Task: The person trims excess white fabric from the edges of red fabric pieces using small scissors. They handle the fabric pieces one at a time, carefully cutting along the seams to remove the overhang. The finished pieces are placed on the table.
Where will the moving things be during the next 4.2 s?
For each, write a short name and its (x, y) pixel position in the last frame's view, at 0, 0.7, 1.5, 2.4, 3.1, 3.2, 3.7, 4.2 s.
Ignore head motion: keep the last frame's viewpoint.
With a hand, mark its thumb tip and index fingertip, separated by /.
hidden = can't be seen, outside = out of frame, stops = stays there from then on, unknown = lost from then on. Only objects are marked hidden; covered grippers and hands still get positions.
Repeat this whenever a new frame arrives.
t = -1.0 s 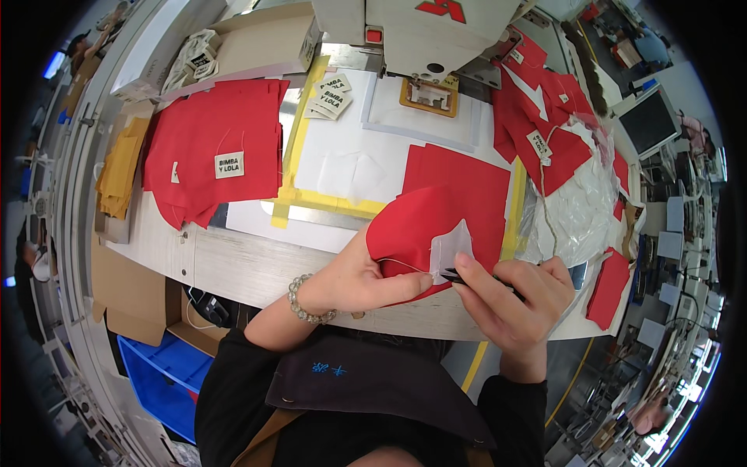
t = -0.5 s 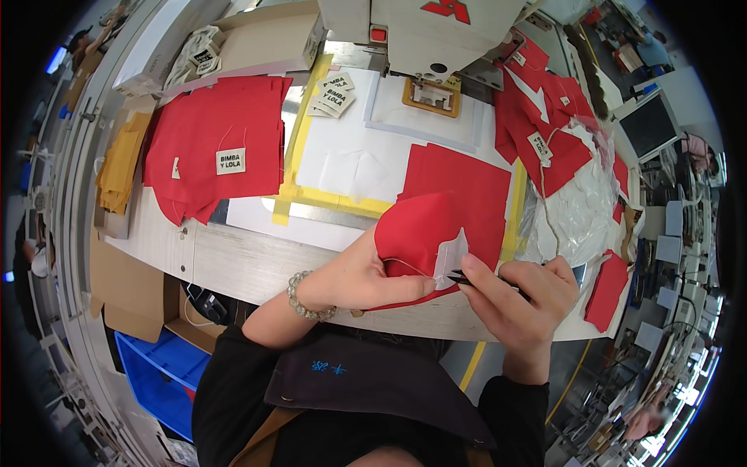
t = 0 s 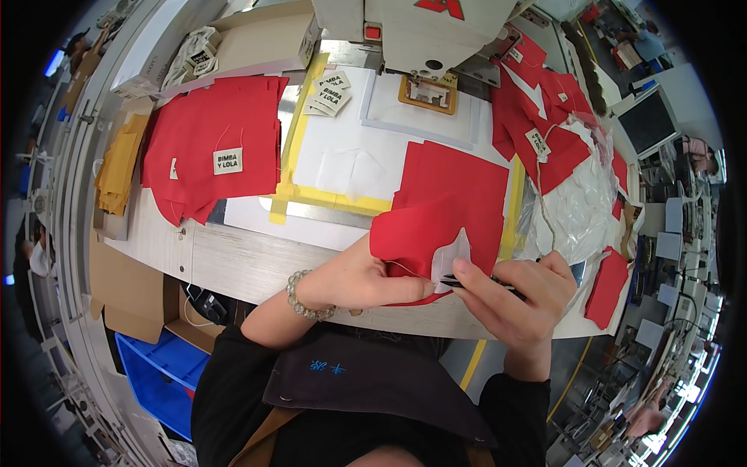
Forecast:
red fabric piece with sewn label: (420, 245) (421, 244) (419, 250) (492, 234) (474, 216) (473, 224) (469, 226) (467, 250)
white backing fabric patch: (449, 259) (451, 260) (432, 276) (476, 221) (458, 219) (455, 217) (441, 211) (449, 242)
small black thread snips: (481, 285) (482, 284) (526, 219) (543, 244) stops
left hand: (418, 294)/(442, 250) (422, 293)/(447, 246) (386, 279)/(427, 240) (459, 263)/(454, 259) (436, 238)/(420, 249) (432, 228)/(416, 242) (416, 202)/(405, 213) (456, 250)/(434, 216)
right hand: (470, 292)/(465, 266) (472, 294)/(453, 278) (504, 212)/(506, 193) (490, 246)/(477, 254) (505, 235)/(493, 248) (510, 234)/(492, 247) (517, 235)/(500, 260) (474, 261)/(474, 263)

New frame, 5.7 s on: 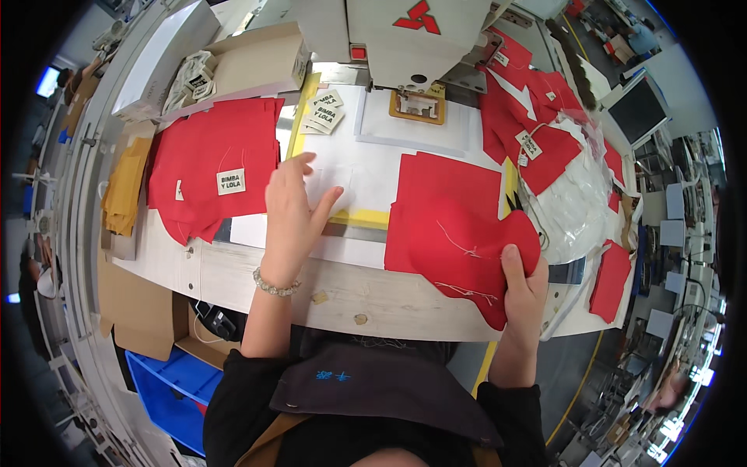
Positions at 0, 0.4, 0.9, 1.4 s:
red fabric piece with sewn label: (473, 257) (525, 196) (448, 214) (448, 214)
left hand: (339, 188)/(323, 172) (361, 183)/(335, 132) (393, 213)/(408, 187) (456, 233)/(453, 225)
right hand: (506, 245)/(492, 244) (506, 223)/(517, 224) (485, 228)/(482, 207) (470, 207)/(458, 181)

